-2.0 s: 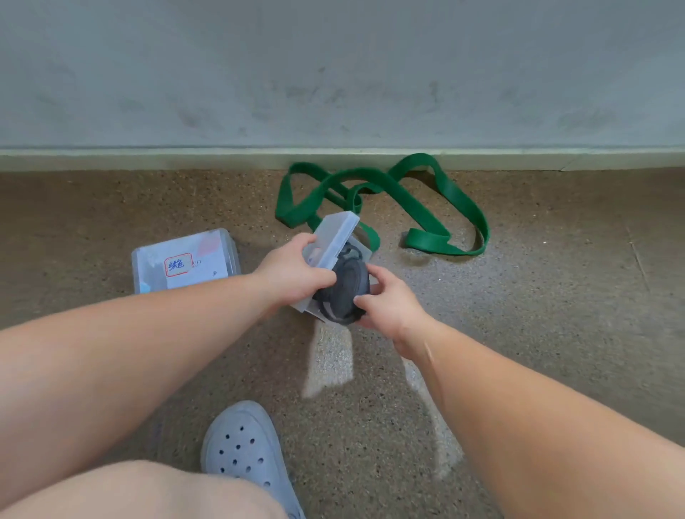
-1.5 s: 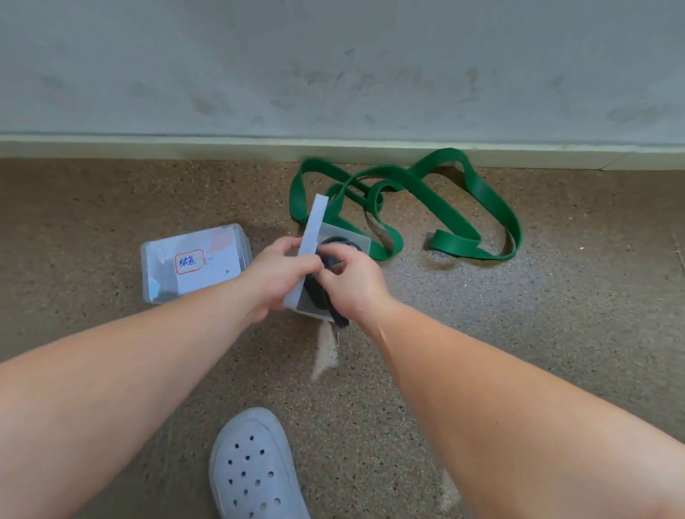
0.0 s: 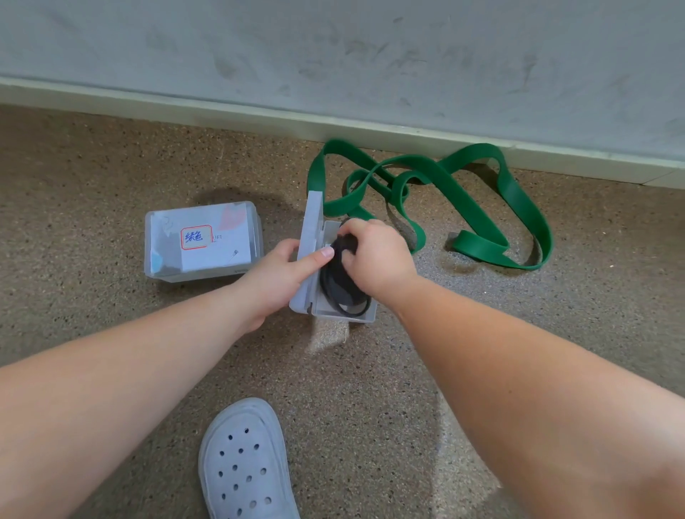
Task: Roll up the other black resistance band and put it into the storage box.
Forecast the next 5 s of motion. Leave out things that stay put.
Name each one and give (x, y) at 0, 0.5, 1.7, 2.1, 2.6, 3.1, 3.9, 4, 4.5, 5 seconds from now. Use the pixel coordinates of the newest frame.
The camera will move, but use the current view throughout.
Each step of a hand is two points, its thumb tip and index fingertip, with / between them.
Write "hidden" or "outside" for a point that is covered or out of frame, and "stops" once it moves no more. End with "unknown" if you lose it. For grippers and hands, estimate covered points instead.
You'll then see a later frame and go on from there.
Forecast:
large coiled black resistance band: (342, 278) (495, 198) hidden hidden hidden hidden hidden hidden hidden hidden
left hand: (334, 245)/(318, 242) (474, 214)/(476, 172) unknown
right hand: (347, 248)/(340, 233) (515, 209)/(517, 162) unknown

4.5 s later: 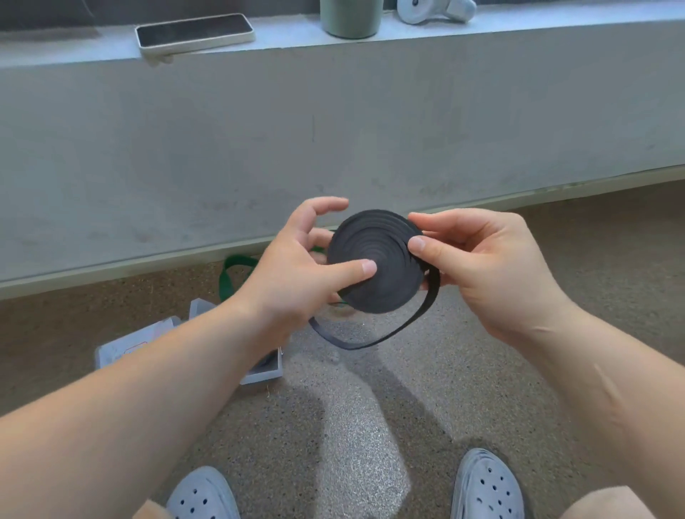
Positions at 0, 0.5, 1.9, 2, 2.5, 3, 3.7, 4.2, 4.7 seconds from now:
large coiled black resistance band: (375, 261) (366, 252) (355, 228) (359, 232) (380, 275) (360, 230) (367, 284) (350, 241) (360, 256)
left hand: (376, 265)/(357, 204) (362, 263)/(358, 201) (352, 227)/(331, 181) (356, 231)/(334, 192) (375, 294)/(390, 216) (367, 244)/(330, 190) (367, 293)/(380, 224) (353, 239)/(328, 192) (362, 267)/(334, 232)
right hand: (412, 244)/(411, 221) (411, 244)/(415, 232) (403, 241)/(413, 230) (402, 240)/(414, 228) (411, 248)/(413, 234) (408, 235)/(413, 220) (403, 259)/(391, 238) (398, 246)/(402, 235) (400, 248)/(413, 235)

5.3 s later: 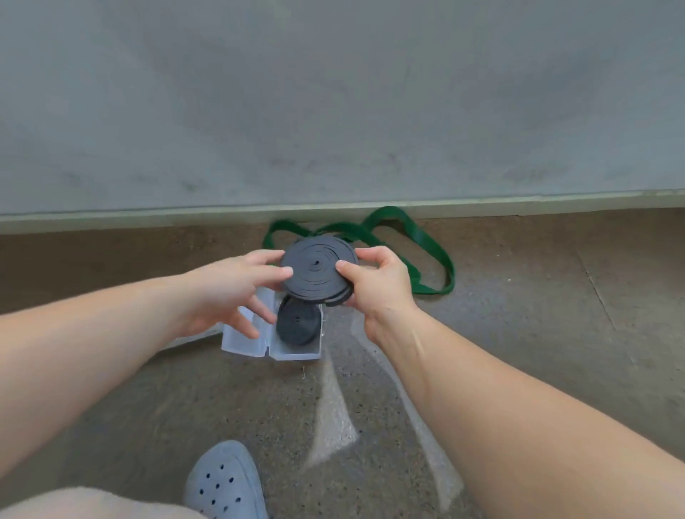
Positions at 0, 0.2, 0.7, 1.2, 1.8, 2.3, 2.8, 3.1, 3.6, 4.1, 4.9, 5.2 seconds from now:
translucent gray lidded storage box: (274, 330) (274, 330) (244, 296) (250, 300) (246, 301) (240, 303) (235, 306) (232, 310) (238, 326) (248, 326) (257, 329) (258, 331)
large coiled black resistance band: (318, 268) (310, 291) (286, 311) (279, 316) (274, 321) (264, 331) (262, 334) (263, 335) (292, 357) (289, 358) (297, 355) (298, 356)
left hand: (292, 269)/(286, 255) (259, 284)/(251, 270) (243, 309)/(245, 285) (260, 313)/(258, 277) (250, 315)/(259, 278) (242, 318)/(262, 283) (246, 319)/(261, 282) (243, 317)/(261, 282) (245, 324)/(271, 297) (253, 322)/(258, 295) (267, 324)/(257, 297) (268, 324)/(257, 297)
right hand: (335, 264)/(350, 255) (325, 286)/(334, 278) (298, 301)/(305, 295) (307, 311)/(298, 320) (290, 339)/(297, 317) (274, 363)/(278, 337) (262, 348)/(279, 341) (280, 356)/(285, 346) (278, 332)/(280, 331) (299, 341)/(295, 337) (327, 336)/(328, 332) (336, 364)/(333, 354)

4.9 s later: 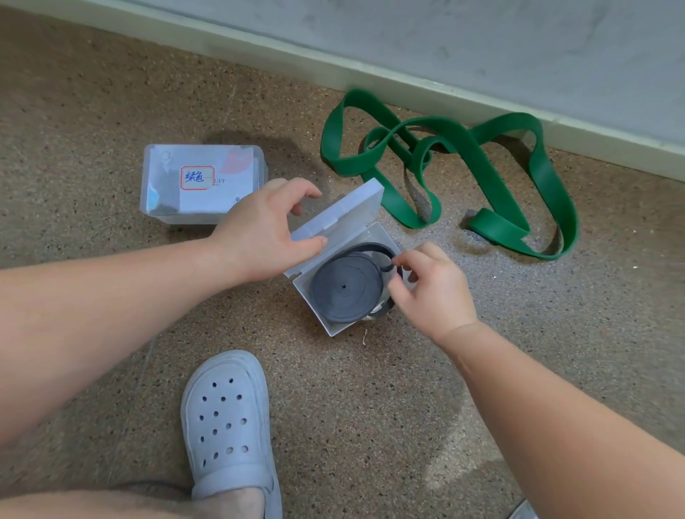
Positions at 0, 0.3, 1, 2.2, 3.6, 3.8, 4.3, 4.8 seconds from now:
translucent gray lidded storage box: (342, 265) (343, 267) (343, 265) (374, 254) (498, 256) (589, 259) hidden hidden
left hand: (324, 239)/(317, 196) (325, 239)/(318, 197) (330, 244)/(333, 213) (363, 314)/(363, 234) (441, 268)/(450, 186) (482, 269)/(514, 164) (670, 294)/outside (645, 345)/outside
right hand: (393, 275)/(394, 269) (391, 311)/(391, 298) (389, 263)/(383, 263) (388, 274)/(393, 261) (458, 247)/(524, 223) (503, 245)/(532, 225) outside outside

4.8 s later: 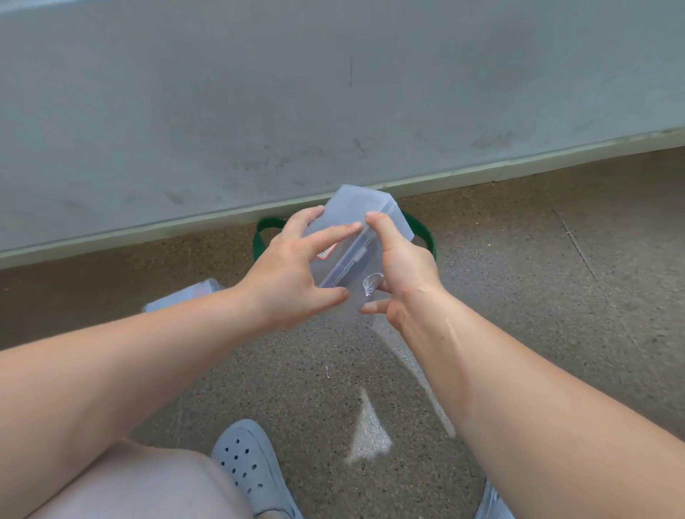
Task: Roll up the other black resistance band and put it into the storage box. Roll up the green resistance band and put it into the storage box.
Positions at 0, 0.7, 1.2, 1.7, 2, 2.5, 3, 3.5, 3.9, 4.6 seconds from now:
translucent gray lidded storage box: (355, 241) (268, 297) (263, 304) stops
green resistance band: (268, 233) (268, 233) (289, 245) (284, 235) (284, 242) hidden (524, 395) (478, 285) (467, 333) (483, 345)
left hand: (347, 293)/(361, 218) (263, 331)/(270, 273) (265, 332)/(260, 271) (301, 300)/(300, 245) (364, 301)/(373, 225) (470, 316)/(450, 290) (459, 313)/(458, 290) (447, 281)/(467, 270) (457, 270)/(449, 290) (457, 264)/(470, 253)
right hand: (362, 215)/(363, 241) (294, 295)/(308, 279) (306, 276)/(319, 265) (332, 271)/(333, 258) (361, 265)/(369, 261) (435, 294)/(450, 277) (443, 280)/(449, 278) (462, 209)/(449, 218) (449, 242)/(459, 241) (470, 244)/(480, 244)

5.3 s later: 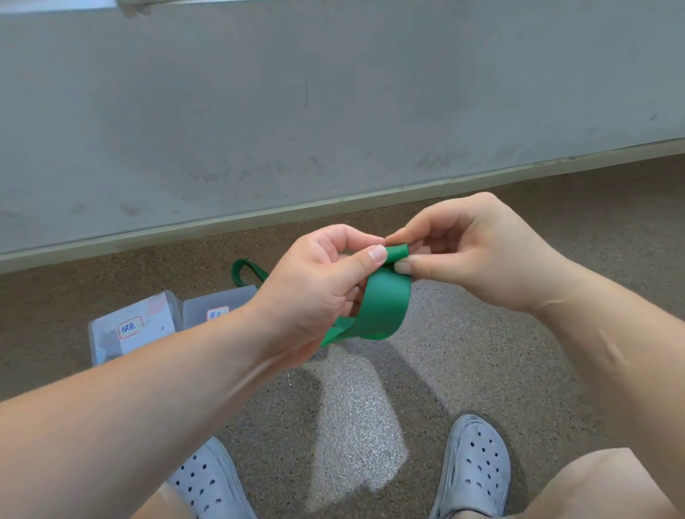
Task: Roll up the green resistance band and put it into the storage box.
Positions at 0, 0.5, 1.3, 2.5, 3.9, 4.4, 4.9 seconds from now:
green resistance band: (383, 295) (384, 284) (388, 312) (376, 257) (398, 314) (419, 301) (411, 299)
left hand: (383, 253)/(383, 248) (384, 250)/(390, 241) (385, 275)/(383, 264) (332, 184)/(343, 172) (360, 256)/(369, 245) (361, 238)/(372, 230) (367, 233)/(369, 226)
right hand: (401, 269)/(392, 248) (406, 251)/(415, 258) (386, 279)/(404, 281) (392, 276)/(379, 257) (372, 272)/(379, 266) (389, 244)/(391, 254) (383, 245)/(393, 249)

